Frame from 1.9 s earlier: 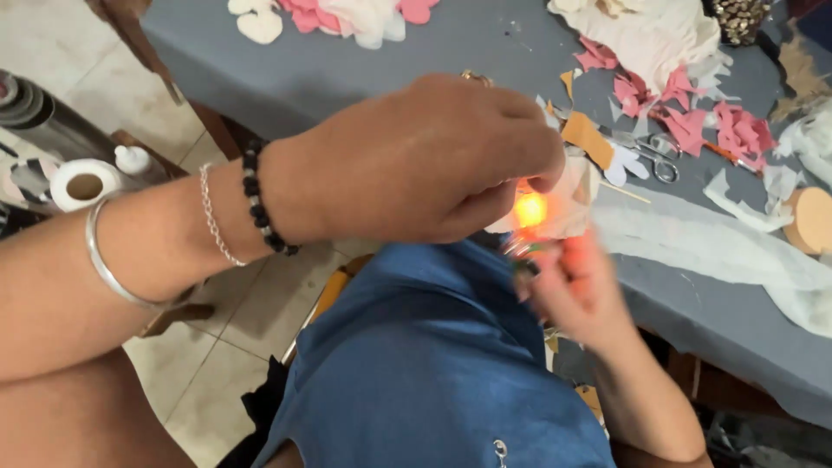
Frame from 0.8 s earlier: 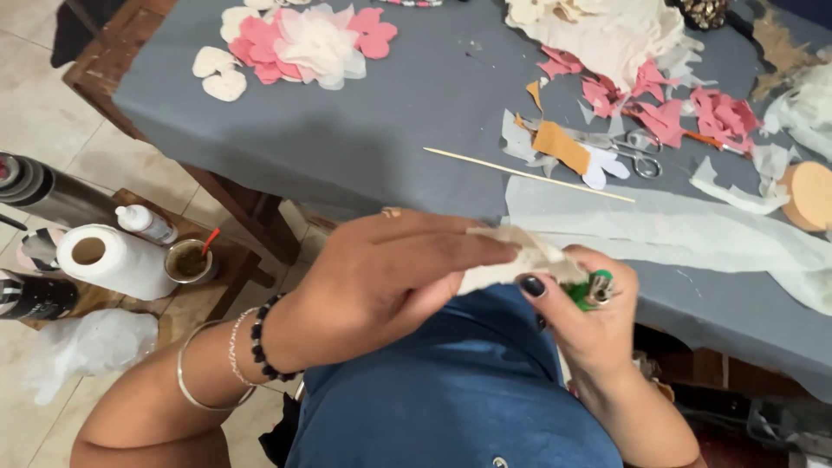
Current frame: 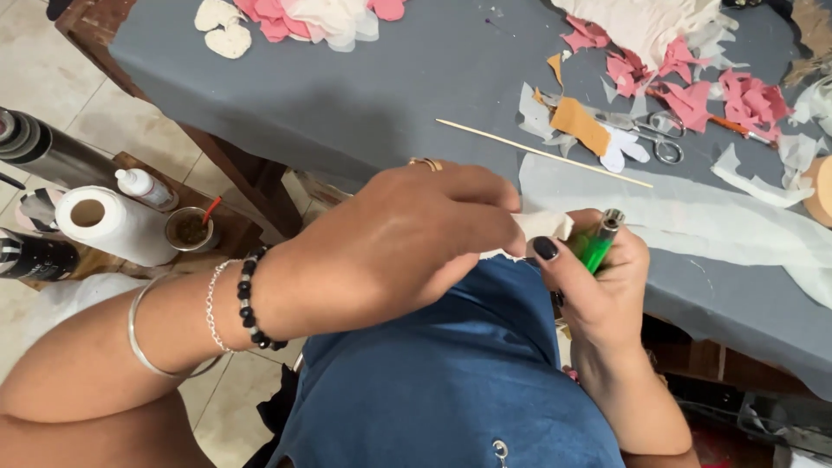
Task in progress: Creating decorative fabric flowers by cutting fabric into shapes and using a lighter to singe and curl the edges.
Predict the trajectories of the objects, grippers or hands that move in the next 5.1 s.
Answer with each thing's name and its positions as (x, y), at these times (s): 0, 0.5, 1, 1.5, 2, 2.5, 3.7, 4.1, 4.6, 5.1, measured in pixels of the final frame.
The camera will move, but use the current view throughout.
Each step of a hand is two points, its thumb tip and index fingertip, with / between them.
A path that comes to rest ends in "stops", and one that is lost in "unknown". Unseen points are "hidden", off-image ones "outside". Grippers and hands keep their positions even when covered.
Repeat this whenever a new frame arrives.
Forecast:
cream fabric flower cutout: (536, 229) (516, 203) (533, 198) (536, 208) (540, 220) (533, 233) (519, 239) (513, 220) (505, 185) (510, 195)
green lighter: (598, 244) (600, 246) (547, 258) (543, 261) (697, 258) (725, 268) (615, 248) (623, 242) (558, 265) (554, 260)
left hand: (471, 239)/(512, 250) (463, 218)/(503, 205) (468, 238)/(508, 218) (472, 240)/(512, 220) (478, 249)/(512, 236) (469, 255)/(504, 241) (500, 267)/(526, 253) (490, 250)/(515, 233) (471, 220)/(511, 201) (470, 230)/(515, 214)
right hand: (545, 241)/(552, 242) (582, 252)/(595, 197) (567, 254)/(556, 236) (557, 261)/(549, 245) (621, 261)/(625, 232) (708, 268)/(665, 278) (564, 252)/(566, 245) (610, 256)/(584, 220) (554, 272)/(556, 253) (542, 273)/(547, 254)

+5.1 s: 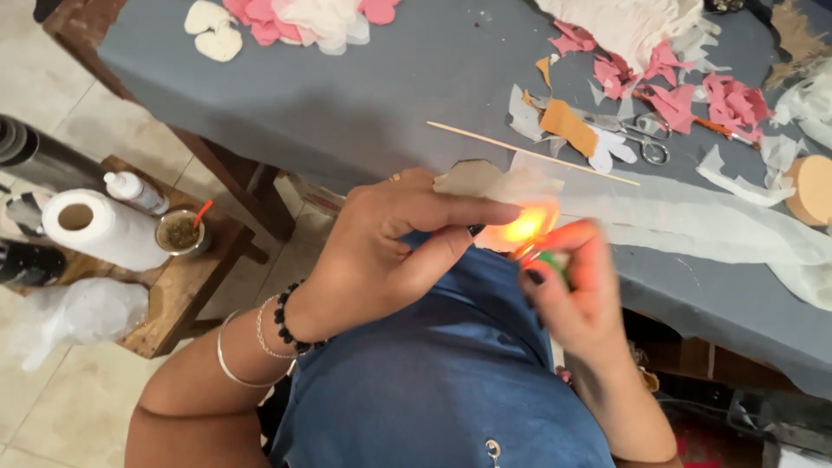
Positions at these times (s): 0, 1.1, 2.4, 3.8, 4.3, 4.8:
cream fabric flower cutout: (502, 198) (528, 256) (536, 214) (516, 235) (505, 209) (489, 194)
green lighter: (546, 263) (617, 291) (592, 268) (596, 260) (589, 252) (562, 267)
left hand: (463, 232)/(507, 216) (498, 274)/(540, 268) (491, 253)/(538, 215) (508, 257)/(523, 239) (497, 254)/(519, 227) (472, 231)/(501, 217)
right hand: (534, 275)/(539, 256) (563, 278)/(567, 291) (540, 256)/(549, 272) (545, 250)/(550, 247) (546, 248)/(551, 259) (574, 263)/(563, 234)

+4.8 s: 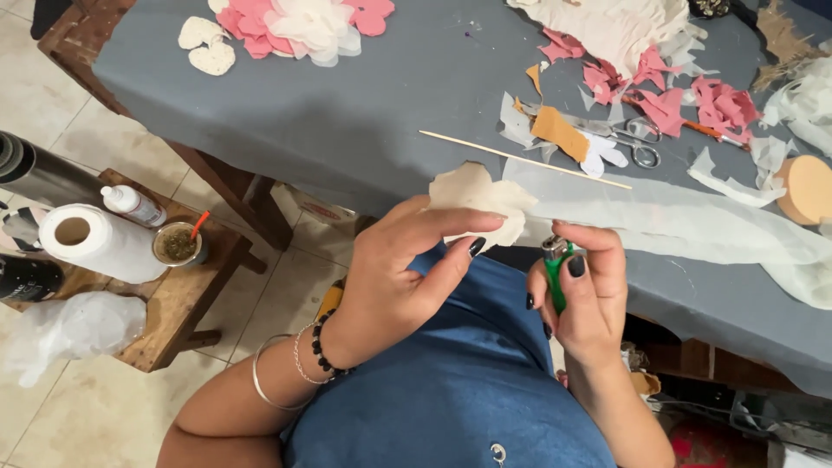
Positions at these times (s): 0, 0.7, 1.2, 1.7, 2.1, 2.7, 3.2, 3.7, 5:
cream fabric flower cutout: (481, 200) (481, 202) (520, 273) (511, 250) (515, 239) (501, 203) (510, 225) (487, 202) (497, 226)
green lighter: (556, 270) (528, 270) (585, 312) (576, 289) (607, 273) (584, 261) (547, 261) (529, 278) (668, 264)
left hand: (465, 238)/(493, 223) (469, 244)/(490, 230) (484, 296)/(522, 296) (490, 276)/(520, 264) (477, 267)/(518, 254) (484, 255)/(509, 237) (483, 259)/(515, 254) (463, 250)/(489, 217) (472, 268)/(482, 191)
right hand: (568, 266)/(556, 237) (544, 269)/(539, 254) (556, 333)/(556, 300) (523, 297)/(546, 295) (578, 276)/(566, 275) (545, 265)/(539, 263) (509, 262)/(523, 277) (547, 270)/(529, 254) (632, 257)/(607, 259)

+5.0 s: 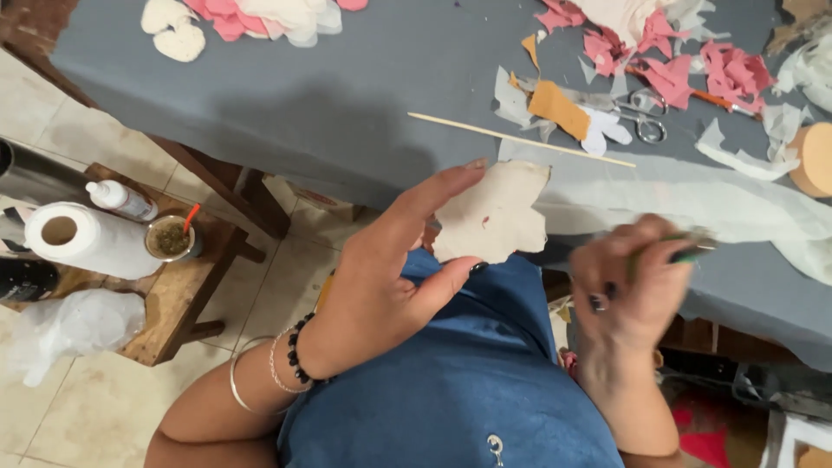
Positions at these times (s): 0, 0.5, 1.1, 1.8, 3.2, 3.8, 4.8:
cream fabric flower cutout: (491, 214) (498, 224) (475, 244) (485, 238) (487, 213) stops
green lighter: (676, 251) (579, 257) (637, 244) (561, 261) (540, 258) (511, 259) (624, 229)
left hand: (466, 260)/(474, 178) (469, 262)/(486, 176) (472, 239)/(474, 177) (483, 241)/(486, 211) (468, 197)/(474, 185) (459, 198)/(468, 182) (474, 210)/(470, 165)
right hand: (638, 244)/(610, 245) (538, 249)/(542, 243) (588, 232)/(579, 242) (512, 264)/(527, 259) (553, 249)/(537, 218) (522, 271)/(516, 258) (577, 225)/(560, 219)

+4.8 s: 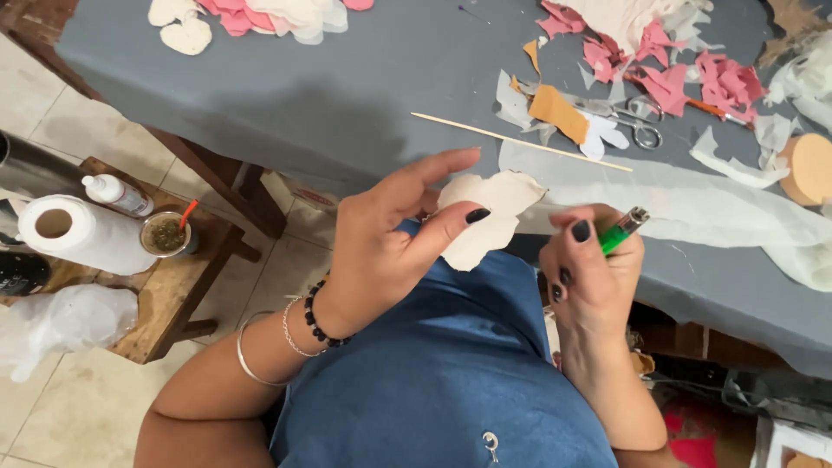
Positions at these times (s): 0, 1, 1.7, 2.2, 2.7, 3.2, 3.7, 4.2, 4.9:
cream fabric flower cutout: (487, 216) (503, 236) (506, 247) (509, 239) (491, 243) (500, 239) (517, 259) (523, 274) (527, 250)
green lighter: (619, 231) (662, 238) (591, 237) (576, 238) (567, 241) (577, 240) (591, 245) (615, 254) (613, 237)
left hand: (474, 210)/(471, 166) (480, 223)/(501, 208) (490, 238)/(502, 209) (495, 226)/(488, 197) (497, 224)/(509, 215) (501, 223)/(508, 186) (501, 230)/(524, 216) (500, 246)/(519, 237) (520, 244)/(525, 225)
right hand: (574, 227)/(557, 221) (597, 215)/(609, 216) (541, 230)/(557, 210) (530, 235)/(544, 235) (519, 235)/(530, 226) (526, 228)/(537, 225) (539, 228)/(555, 224) (574, 235)/(582, 237) (557, 230)/(571, 233)

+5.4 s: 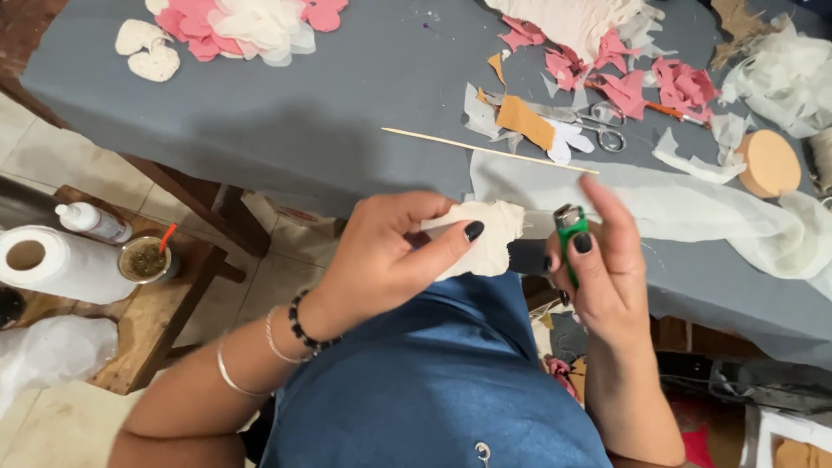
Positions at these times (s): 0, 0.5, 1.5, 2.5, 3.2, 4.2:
cream fabric flower cutout: (481, 238) (465, 229) (493, 274) (420, 298) (392, 290) (412, 281)
green lighter: (572, 238) (530, 256) (655, 269) (578, 259) (533, 259) (501, 253)
left hand: (466, 228)/(450, 251) (463, 218)/(401, 218) (474, 251)/(461, 273) (409, 282)/(420, 285) (374, 275)/(387, 278) (394, 268)/(410, 268)
right hand: (580, 242)/(588, 186) (550, 257)/(549, 246) (606, 269)/(613, 274) (536, 253)/(531, 252) (490, 258)/(489, 252) (462, 260)/(486, 207)

